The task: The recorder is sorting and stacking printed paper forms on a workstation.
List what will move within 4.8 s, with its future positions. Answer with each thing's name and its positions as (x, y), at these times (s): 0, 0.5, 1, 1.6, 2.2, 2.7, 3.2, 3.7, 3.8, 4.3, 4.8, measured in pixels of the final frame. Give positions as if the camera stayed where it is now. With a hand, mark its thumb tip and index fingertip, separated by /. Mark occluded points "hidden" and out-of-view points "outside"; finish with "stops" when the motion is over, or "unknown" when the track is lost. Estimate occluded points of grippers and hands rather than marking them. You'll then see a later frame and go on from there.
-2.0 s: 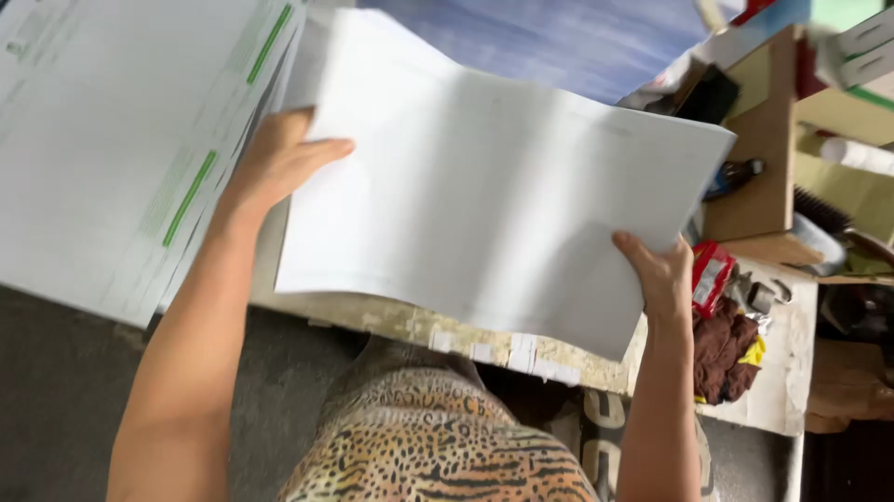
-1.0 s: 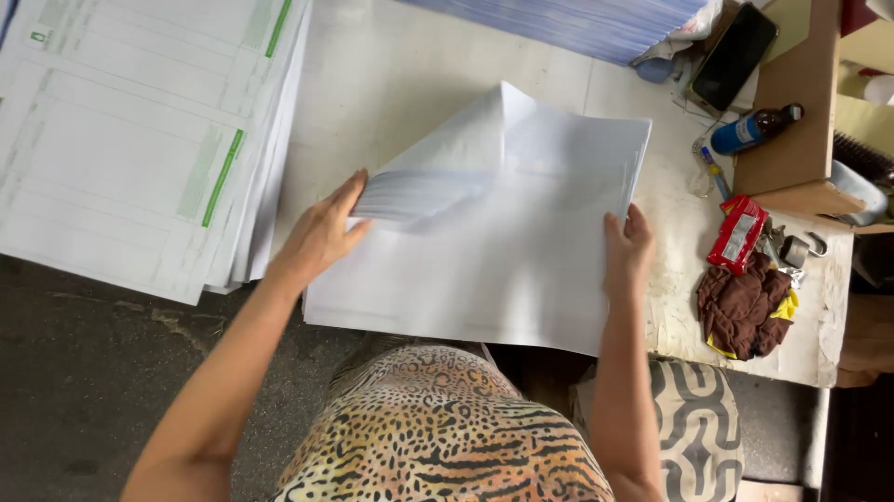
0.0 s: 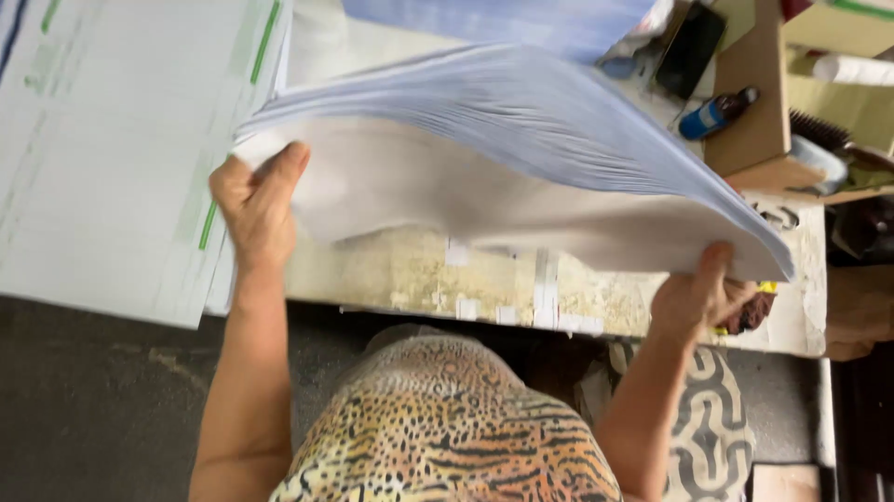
sheaf of white paper forms: (510, 174) (507, 182) (483, 205) (477, 199) (451, 223) (444, 241) (564, 84) (627, 99) (623, 100) (562, 82) (477, 238)
left hand: (297, 146)/(301, 161) (320, 157)/(313, 142) unknown
right hand: (725, 246)/(720, 251) (635, 245)/(685, 202) (536, 297)/(545, 281) (579, 314)/(539, 296) (509, 291)/(532, 242) (496, 217)/(511, 191) (680, 181)/(661, 197) (746, 173)/(779, 154) (701, 179)/(759, 148) (619, 144)/(657, 114) (540, 199)/(549, 157)

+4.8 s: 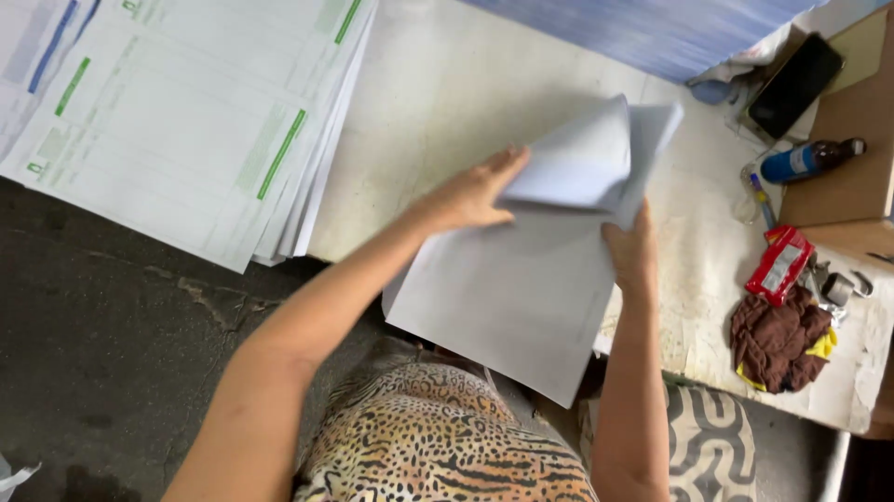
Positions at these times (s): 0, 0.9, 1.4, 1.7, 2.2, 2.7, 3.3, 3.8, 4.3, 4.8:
sheaf of white paper forms: (531, 251) (629, 149) (702, 113) (695, 98) (822, 104) (550, 228) (516, 251) (596, 193) (574, 220) (557, 213)
left hand: (513, 217)/(523, 149) (503, 82)/(501, 106) (525, 54)/(527, 55) (539, 60)/(534, 51) (688, 92)/(739, 35) (532, 323)/(575, 274) (448, 187)/(427, 185) (413, 154)/(401, 173) (397, 170)/(393, 147) (387, 173)/(388, 155)
right hand: (605, 226)/(624, 185) (765, 184)/(750, 170) (836, 251)/(841, 216) (807, 174)/(851, 157) (827, 144)/(834, 126) (656, 304)/(674, 284) (616, 271)/(634, 251) (747, 303)/(731, 302) (739, 313)/(748, 307) (670, 302)/(696, 280)

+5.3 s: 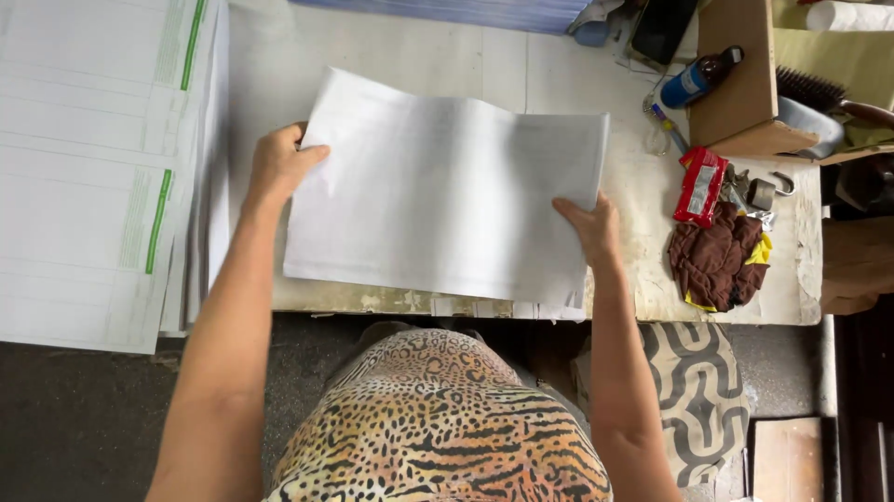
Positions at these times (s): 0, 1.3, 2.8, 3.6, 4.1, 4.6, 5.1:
sheaf of white paper forms: (450, 198) (414, 212) (412, 202) (445, 207) (449, 214) (435, 233) (448, 174)
left hand: (324, 152)/(311, 132) (480, 185)/(493, 188) (475, 176)/(485, 158) (332, 181)/(295, 155) (324, 169)/(314, 148) (344, 196)/(331, 181) (230, 224)/(227, 244)
right hand: (557, 202)/(564, 196) (589, 192)/(574, 176) (593, 167)/(594, 165) (556, 201)/(576, 190) (574, 215)/(585, 200) (557, 218)/(562, 211) (669, 255)/(681, 248)

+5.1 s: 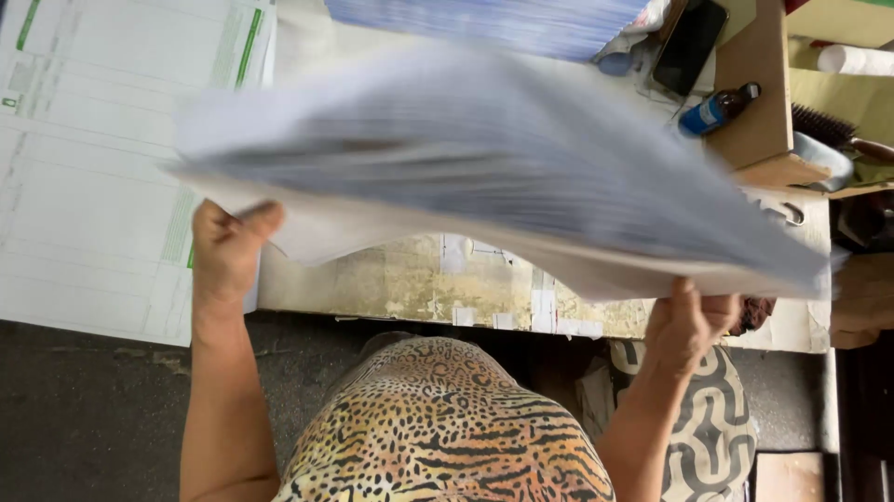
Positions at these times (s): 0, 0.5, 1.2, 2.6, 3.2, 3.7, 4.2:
sheaf of white paper forms: (489, 181) (485, 208) (464, 196) (455, 227) (495, 197) (483, 198) (474, 204)
left hand: (276, 210)/(270, 229) (324, 198)/(275, 144) (298, 207)/(287, 182) (339, 175)/(342, 187) (295, 154)/(299, 153) (328, 173)/(298, 111) unknown
right hand: (684, 275)/(695, 270) (646, 253)/(670, 226) (595, 246)/(608, 223) (586, 216)/(588, 210) (684, 266)/(700, 258) (630, 246)/(665, 210) (534, 310)/(545, 288)

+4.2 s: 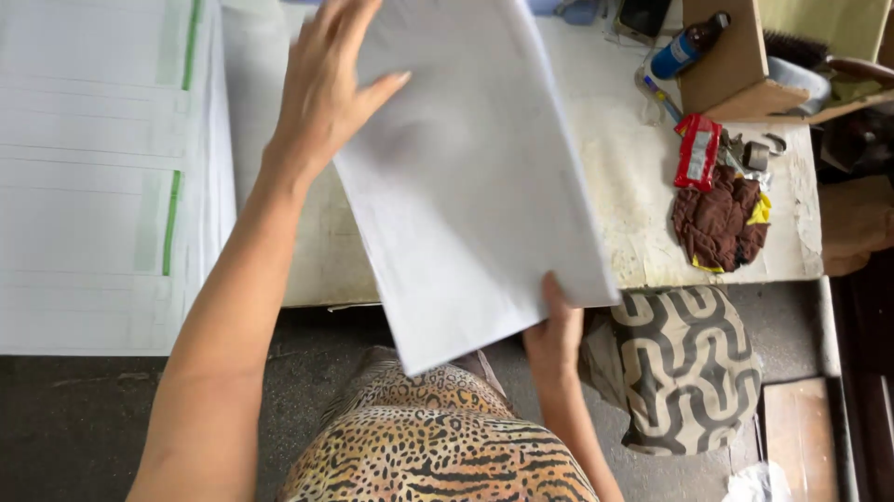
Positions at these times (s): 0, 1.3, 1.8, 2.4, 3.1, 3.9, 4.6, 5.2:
sheaf of white paper forms: (468, 174) (443, 214) (471, 146) (621, 70) (559, 59) (464, 186) (468, 188) (461, 179)
right hand: (541, 278)/(551, 255) (486, 240)/(514, 183) (546, 129)/(532, 138) (712, 131)/(728, 119) (602, 122)/(615, 104) (653, 204)/(609, 226) (585, 182)/(597, 171) (627, 232)/(647, 216)

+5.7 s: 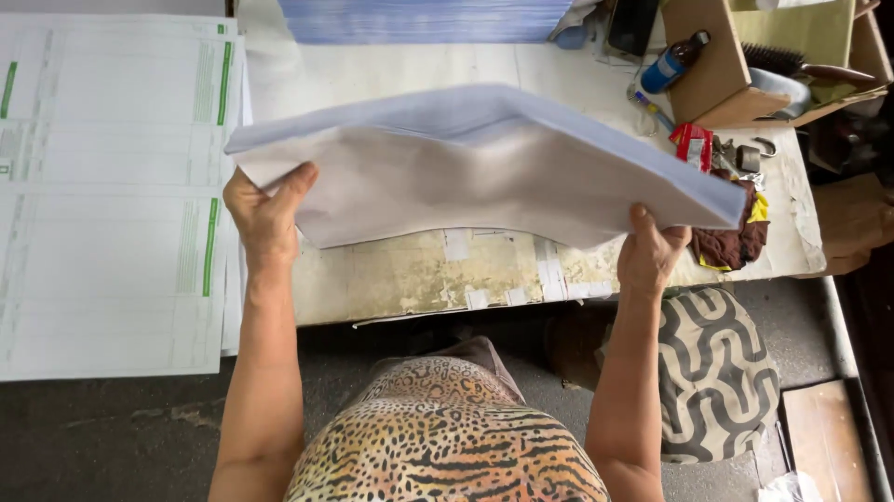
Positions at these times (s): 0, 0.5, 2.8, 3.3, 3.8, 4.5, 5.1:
sheaf of white paper forms: (482, 174) (495, 170) hidden outside outside outside outside
left hand: (308, 172)/(296, 159) (337, 192)/(312, 161) unknown
right hand: (637, 212)/(649, 203) (631, 202)/(647, 183) unknown

